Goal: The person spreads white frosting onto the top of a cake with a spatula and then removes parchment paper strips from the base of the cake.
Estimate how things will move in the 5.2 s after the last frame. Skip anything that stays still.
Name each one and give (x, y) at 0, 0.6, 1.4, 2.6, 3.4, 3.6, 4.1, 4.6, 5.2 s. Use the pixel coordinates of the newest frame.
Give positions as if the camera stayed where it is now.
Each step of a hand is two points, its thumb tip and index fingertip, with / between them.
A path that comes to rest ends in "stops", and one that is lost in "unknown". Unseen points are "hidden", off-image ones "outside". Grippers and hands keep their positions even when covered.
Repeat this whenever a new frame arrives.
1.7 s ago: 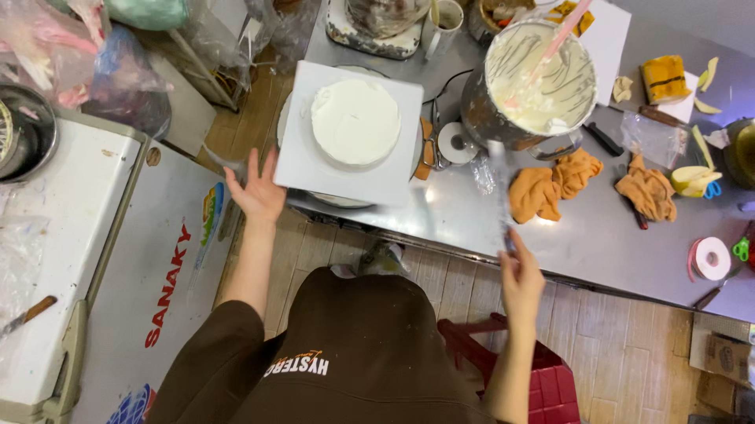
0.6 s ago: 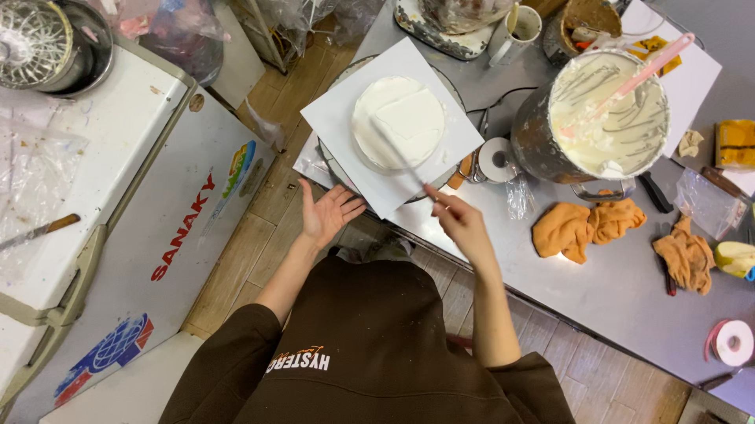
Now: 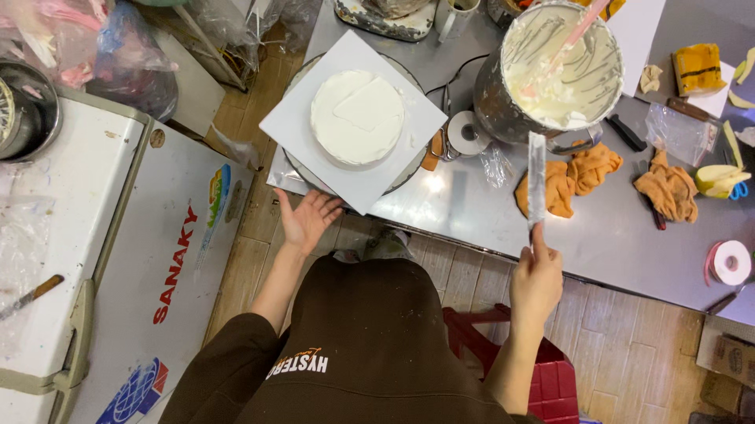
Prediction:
white frosted cake on square board: (356, 118) (355, 121) (350, 121) (355, 119) (353, 121) (352, 117) (370, 110) stops
metal icing spatula with pink handle: (537, 206) (406, 129) (396, 123) (387, 148) (561, 125) (551, 193) (571, 127) (602, 251) (604, 227)
left hand: (273, 190)/(327, 191) (271, 209)/(325, 194) (250, 196)/(298, 179) (235, 194)/(282, 182) (237, 183)/(287, 176) (251, 181)/(298, 178) (276, 187)/(310, 184) (464, 218)/(467, 219) (508, 206)/(517, 177)
right hand: (526, 253)/(538, 226) (423, 172)/(419, 151) (419, 155)/(411, 138) (420, 158)/(411, 142) (546, 169)/(557, 147) (538, 237)/(548, 217) (572, 142)/(581, 112) (601, 263)/(608, 245) (560, 219)/(564, 205)

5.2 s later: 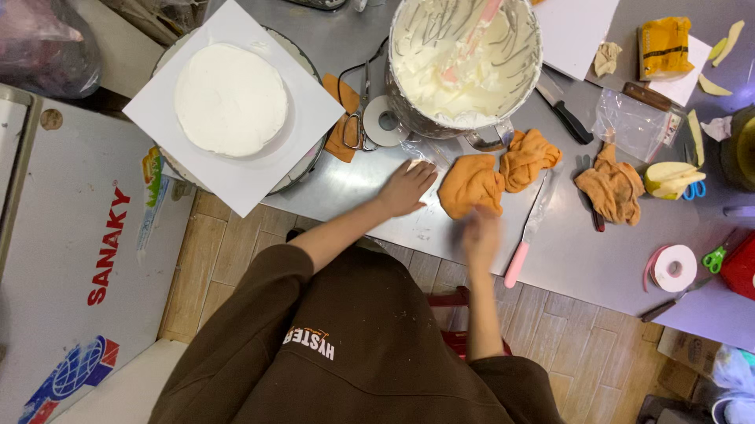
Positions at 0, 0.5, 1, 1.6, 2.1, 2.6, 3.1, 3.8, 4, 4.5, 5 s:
white frosted cake on square board: (231, 100) (231, 100) (231, 100) (226, 106) (205, 104) (209, 115) (229, 108) (206, 116) (215, 110) (207, 115) (206, 111)
round cake turntable: (238, 112) (238, 112) (238, 112) (230, 117) (217, 116) (218, 120) (230, 116) (218, 122) (223, 117) (219, 119) (221, 125)
clear plastic scraper sheet: (422, 177) (376, 202) (356, 224) (307, 152) (285, 154) (278, 165) (280, 170) (418, 167) (442, 127) (421, 209) (241, 190)
left hand: (422, 206)/(433, 174) (372, 216)/(359, 181) (351, 229)/(350, 206) (115, 148)/(173, 146) (75, 157)/(160, 140) (83, 151)/(168, 142) (116, 157)/(186, 156) (92, 166)/(178, 156) (145, 175)/(223, 177) (88, 166)/(177, 152) (112, 172)/(194, 172)
right hand: (471, 224)/(475, 209) (407, 211)/(408, 198) (364, 214)/(369, 214) (322, 161)/(326, 159) (300, 167)/(304, 163) (294, 176)/(297, 171) (298, 179)/(301, 173) (429, 182)/(435, 185) (431, 159)/(440, 140) (428, 234)/(432, 221) (257, 197)/(257, 188)

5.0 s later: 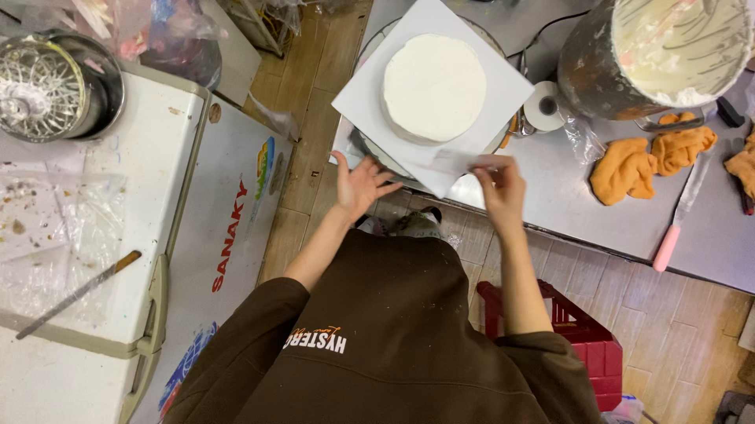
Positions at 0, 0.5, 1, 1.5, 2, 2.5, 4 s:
clear plastic scraper sheet: (462, 163) (466, 156) (472, 147) (483, 146) (491, 137) (495, 126) (487, 123)
left hand: (330, 151)/(374, 154) (335, 154)/(383, 160) (310, 138)/(362, 143) (299, 123)/(360, 122) (277, 126)/(330, 98) (312, 117)/(370, 134) (334, 148)/(387, 162)
right hand: (477, 169)/(483, 159) (479, 160)/(484, 155) (492, 147)/(497, 144) (504, 148)/(505, 141) (499, 143)/(504, 138) (507, 131)/(512, 128) (480, 154)/(482, 142)

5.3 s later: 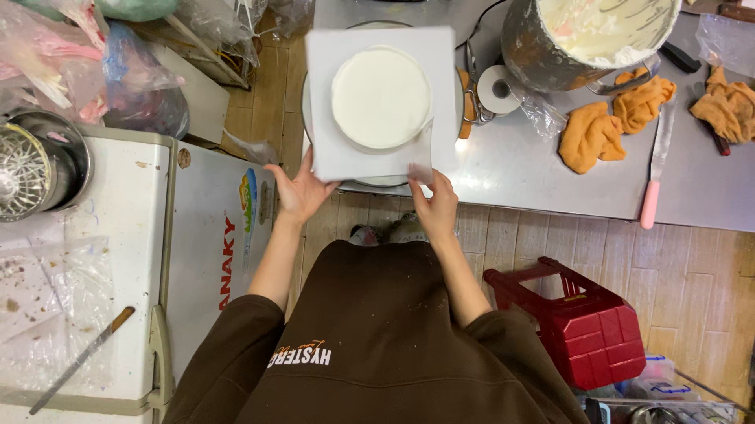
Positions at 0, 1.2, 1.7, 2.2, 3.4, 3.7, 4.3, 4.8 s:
white frosted cake on square board: (380, 99) (397, 93) (395, 92) (395, 92) (385, 92) stops
clear plastic scraper sheet: (421, 151) (404, 73) (393, 80) (393, 81) (384, 82) (383, 89) (393, 85) (395, 75)
left hand: (262, 164)/(317, 146) (299, 201)/(353, 174) (291, 198)/(338, 170) (291, 193)/(336, 168) (282, 194)/(326, 164) (277, 192)/(323, 164) (273, 193)/(320, 164) (284, 191)/(330, 165)
right hand: (411, 180)/(417, 166) (422, 59)/(421, 51) (410, 68)/(409, 58) (408, 65)/(408, 56) (397, 67)/(397, 58) (390, 70)/(392, 62) (403, 70)/(405, 61) (406, 69)/(407, 60)

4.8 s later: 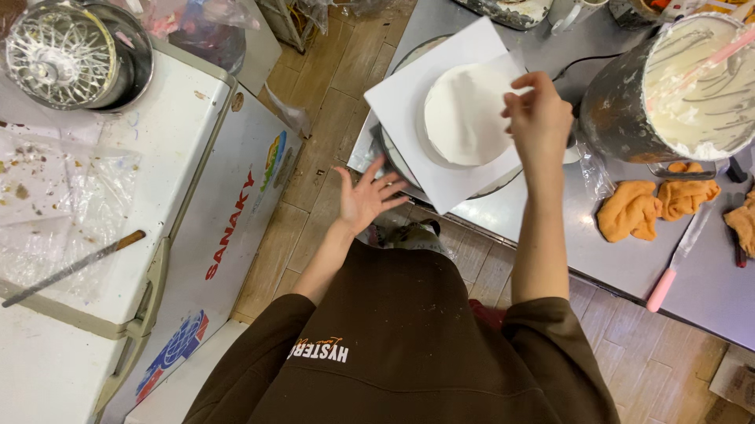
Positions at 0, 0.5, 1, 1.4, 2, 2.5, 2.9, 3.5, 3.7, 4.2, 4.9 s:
clear plastic scraper sheet: (493, 100) (480, 111) (473, 103) (536, 102) (475, 139) (491, 126) (501, 129) (505, 117) (514, 120) (522, 119) (573, 112)
left hand: (335, 168)/(383, 157) (327, 159)/(373, 148) (329, 149)/(374, 143) (333, 155)/(379, 151) (382, 165)/(435, 179) (314, 132)/(358, 113) (332, 142)/(379, 133) (357, 137)/(399, 151) (313, 130)/(368, 110) (338, 149)/(392, 148) (340, 125)/(381, 131)
right hand: (506, 98)/(511, 91) (494, 92)/(500, 84) (488, 90)/(494, 82) (569, 97)/(577, 85) (482, 152)/(496, 140) (497, 134)/(518, 122) (510, 136)/(529, 126) (514, 124)/(536, 111) (523, 125)/(545, 113) (535, 124)/(559, 108) (594, 112)/(605, 94)

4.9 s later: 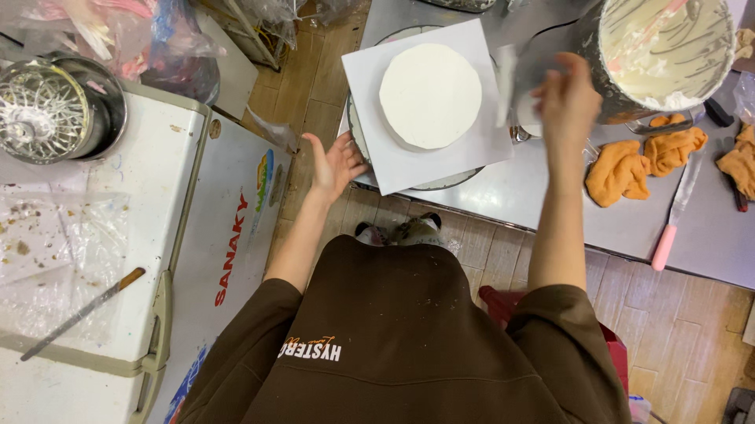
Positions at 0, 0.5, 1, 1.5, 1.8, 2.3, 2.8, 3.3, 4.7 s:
white frosted cake on square board: (429, 97) (431, 109) (429, 101) (422, 101) (426, 101) (405, 101) (398, 98) (401, 94) (401, 88)
round cake turntable: (427, 108) (426, 113) (422, 110) (422, 111) (421, 107) (407, 113) (405, 103) (411, 98) (410, 97)
clear plastic scraper sheet: (525, 82) (493, 140) (468, 155) (452, 161) (458, 162) (507, 172) (730, 77) (724, 77) (694, 145)
left hand: (305, 135)/(350, 134) (302, 156)/(351, 139) (321, 157)/(338, 135) (308, 153)/(344, 143) (299, 145)/(345, 135) (307, 151)/(346, 141) (410, 167)/(405, 161) (411, 160)/(396, 153) (357, 159)/(357, 142)
right hand: (545, 79)/(552, 59) (487, 171)/(499, 148) (458, 189)/(469, 168) (441, 190)/(453, 169) (443, 192)/(455, 171) (521, 172)/(526, 166) (716, 108)/(724, 95) (731, 114)/(731, 89) (730, 136)/(721, 134)

